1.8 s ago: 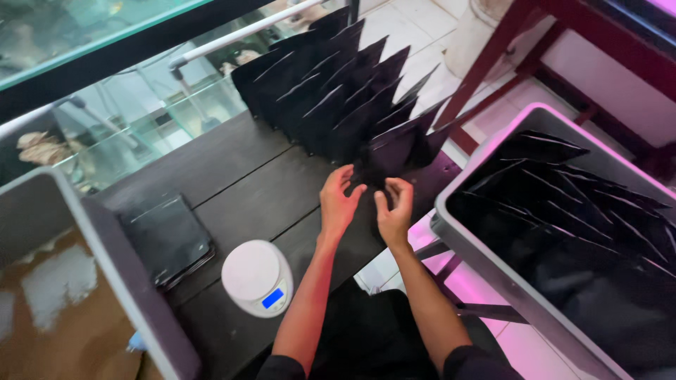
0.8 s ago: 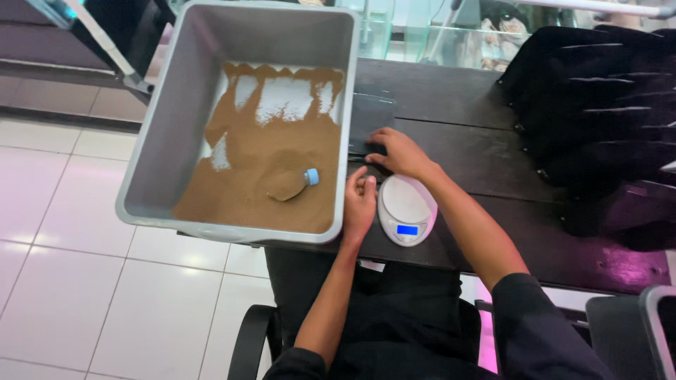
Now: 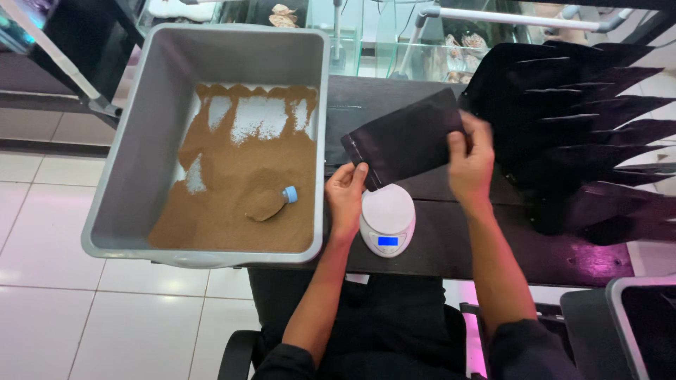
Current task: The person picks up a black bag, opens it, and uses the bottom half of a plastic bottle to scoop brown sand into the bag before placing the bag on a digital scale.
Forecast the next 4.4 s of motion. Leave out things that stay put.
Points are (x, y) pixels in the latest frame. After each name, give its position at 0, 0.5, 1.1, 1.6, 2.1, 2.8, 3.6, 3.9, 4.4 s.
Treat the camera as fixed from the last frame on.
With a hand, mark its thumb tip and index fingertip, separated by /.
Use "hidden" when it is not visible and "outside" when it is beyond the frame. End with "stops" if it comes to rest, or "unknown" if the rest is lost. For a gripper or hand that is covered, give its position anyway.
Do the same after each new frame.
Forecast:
black pouch bag: (406, 139) (378, 147) (380, 146) (373, 151) (389, 151) (414, 134) (438, 158) (436, 162) (422, 152)
left hand: (367, 163)/(367, 158) (395, 171)/(394, 160) (400, 173)/(404, 168) (397, 180)/(393, 186) (404, 180)/(394, 194) (432, 182)/(426, 174) (384, 148)/(382, 152) (371, 160)/(382, 152) (359, 151)/(356, 146)
right hand: (454, 135)/(455, 119) (388, 194)/(398, 160) (399, 188)/(404, 163) (406, 181)/(400, 178) (426, 179)/(424, 177) (439, 194)/(430, 194) (478, 185)/(466, 162) (474, 209)/(505, 153) (457, 175)/(458, 163)

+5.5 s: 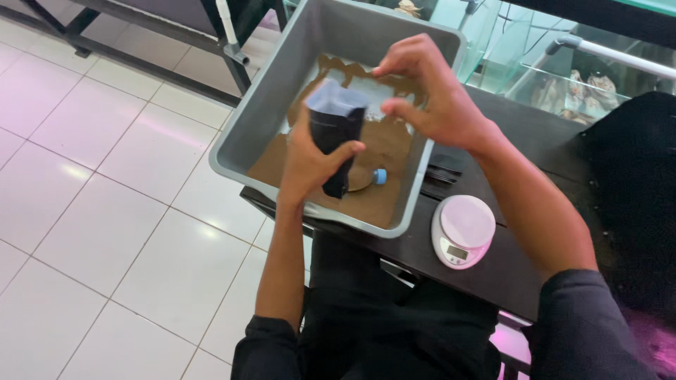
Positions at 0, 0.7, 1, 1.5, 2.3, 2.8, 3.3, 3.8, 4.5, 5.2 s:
black pouch bag: (335, 132) (308, 124) (308, 124) (318, 137) (307, 124) (319, 134) (315, 129) (315, 127) (319, 133) (320, 131)
cut plastic bottle scoop with blue cap: (362, 178) (359, 176) (369, 125) (345, 112) (343, 162) (360, 91) (350, 95) (349, 163) (331, 103) (356, 174)
left hand: (366, 152)/(328, 96) (336, 144)/(298, 94) (336, 148)/(299, 99) (349, 168)/(321, 105) (333, 145)/(297, 98) (341, 163)/(316, 108) (340, 154)/(310, 104) (339, 153)/(308, 103) (343, 159)/(316, 107) (343, 157)/(314, 108)
right hand: (379, 119)/(379, 74) (370, 193)/(377, 177) (387, 142)/(387, 127) (373, 126)/(361, 102) (358, 170)/(356, 166) (390, 108)/(381, 80) (383, 106)/(380, 94) (367, 183)/(359, 172) (367, 108)/(357, 94) (379, 196)/(365, 184)

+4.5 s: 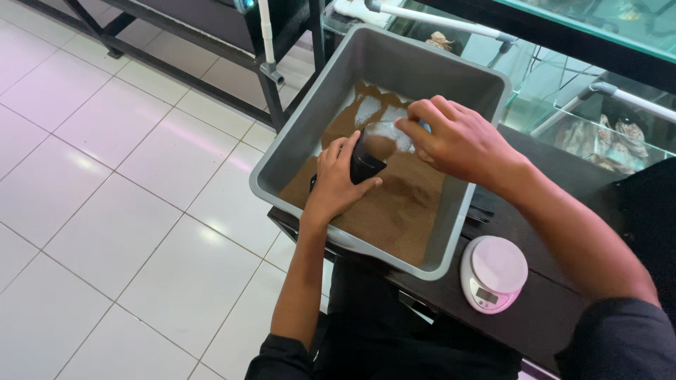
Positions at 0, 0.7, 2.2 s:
cut plastic bottle scoop with blue cap: (384, 139) (395, 207) (395, 171)
right hand: (418, 146)/(410, 132) (416, 232)/(401, 217) (414, 194)/(401, 179)

